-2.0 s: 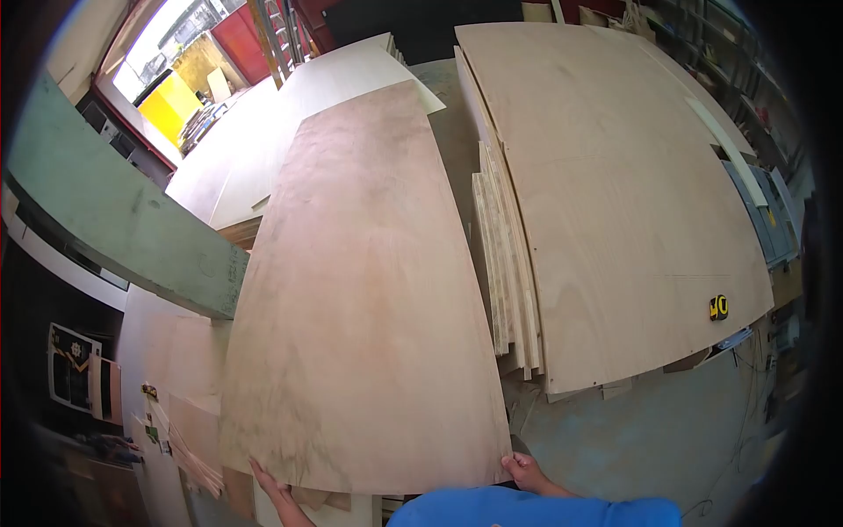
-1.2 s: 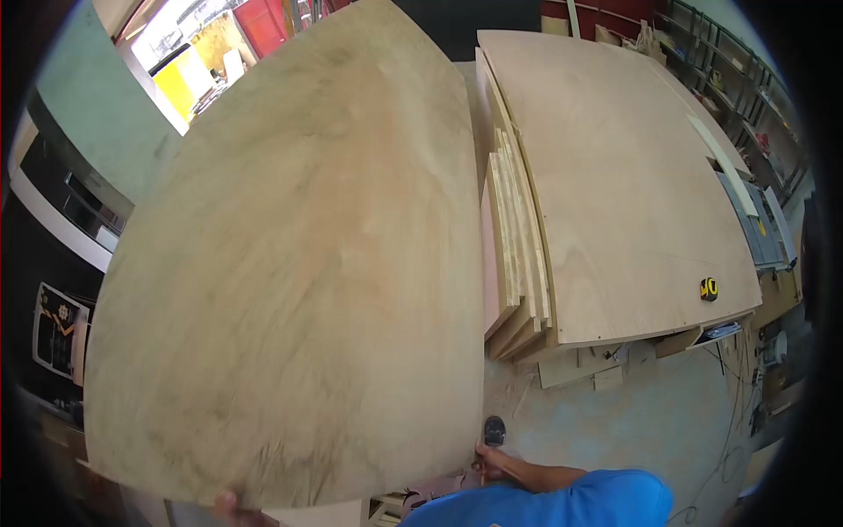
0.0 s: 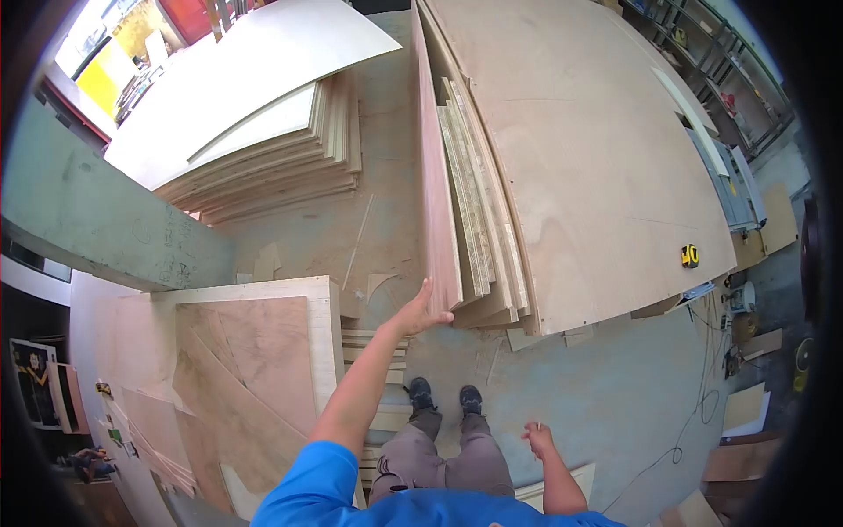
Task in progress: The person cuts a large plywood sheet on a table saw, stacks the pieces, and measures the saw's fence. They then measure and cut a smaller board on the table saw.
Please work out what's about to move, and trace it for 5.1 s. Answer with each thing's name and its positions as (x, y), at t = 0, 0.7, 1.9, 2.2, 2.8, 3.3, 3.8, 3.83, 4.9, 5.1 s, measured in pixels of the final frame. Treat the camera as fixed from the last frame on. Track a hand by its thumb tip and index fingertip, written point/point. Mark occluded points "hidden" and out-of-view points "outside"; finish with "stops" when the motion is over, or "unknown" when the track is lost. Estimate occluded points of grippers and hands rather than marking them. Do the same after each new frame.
large plywood sheet: (433, 178) (434, 165) (449, 108) (449, 108) (449, 108) hidden hidden hidden hidden hidden
yellow and black tape measure: (689, 256) (689, 256) (689, 256) (695, 251) (705, 236) stops
printed paper plan sheet: hidden hidden (695, 289) (695, 289) (695, 289) (691, 292) (719, 286) (723, 284) (719, 250) (719, 250)
yellow pencil: (531, 432) (550, 466) hidden hidden (726, 292) (734, 286) (741, 279) (745, 276) (730, 181) (726, 167)
left hand: (449, 310)/(430, 274) (471, 308)/(460, 300) (704, 287)/(706, 264) (709, 265)/(708, 240) (719, 246)/(717, 226) (715, 251)/(713, 235) stops
right hand: (527, 421)/(523, 428) (548, 459)/(543, 462) (579, 488)/(574, 488) (632, 454)/(624, 459) (727, 294)/(727, 292) (714, 284)/(711, 283) (743, 279)/(743, 275) (747, 276)/(747, 272) (727, 163)/(724, 168) (730, 153)/(727, 155)

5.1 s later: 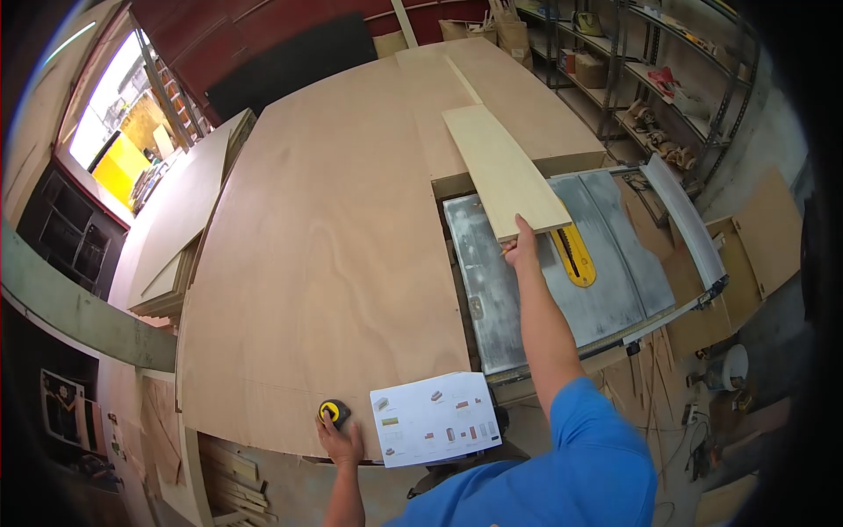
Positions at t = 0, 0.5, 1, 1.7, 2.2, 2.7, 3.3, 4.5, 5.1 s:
pale rectangular plywood board: (504, 169) (513, 243) (425, 188) (527, 116) (572, 154) (627, 277) (445, 161) (681, 368) outside
thin wood strip: (462, 79) (462, 79) (462, 79) (499, 65) stops
yellow pencil: (506, 250) (544, 372) (467, 248) (502, 149) (588, 220) (648, 449) (499, 200) outside hidden
left hand: (354, 426)/(324, 413) (355, 428)/(324, 415) (440, 350)/(413, 328) (450, 340)/(414, 314) (449, 344)/(414, 315) (456, 364)/(434, 334) (460, 300)/(440, 281) (454, 307)/(440, 293) outside/(549, 526)
right hand: (519, 214)/(516, 222) (548, 328)/(545, 324) (476, 209)/(474, 208) (520, 128)/(517, 134) (603, 192)/(598, 194) (677, 412)/(672, 387) (505, 166)/(500, 168) (679, 503)/(681, 486) outside

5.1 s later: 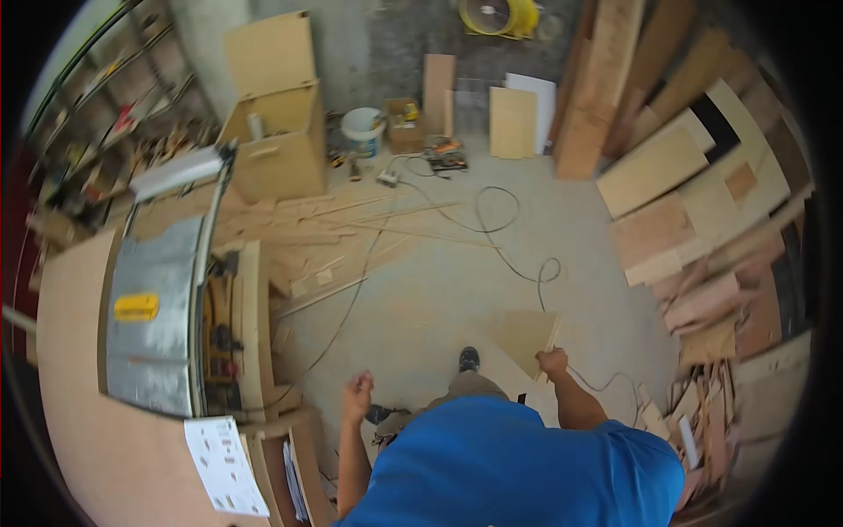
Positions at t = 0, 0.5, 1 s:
pale rectangular plywood board: (527, 340) (607, 385) (617, 273)
left hand: (367, 376)/(366, 372) (449, 327)/(444, 325) (508, 236)/(502, 243)
right hand: (542, 357)/(546, 358) (622, 379)/(622, 388) (633, 278)/(632, 290)

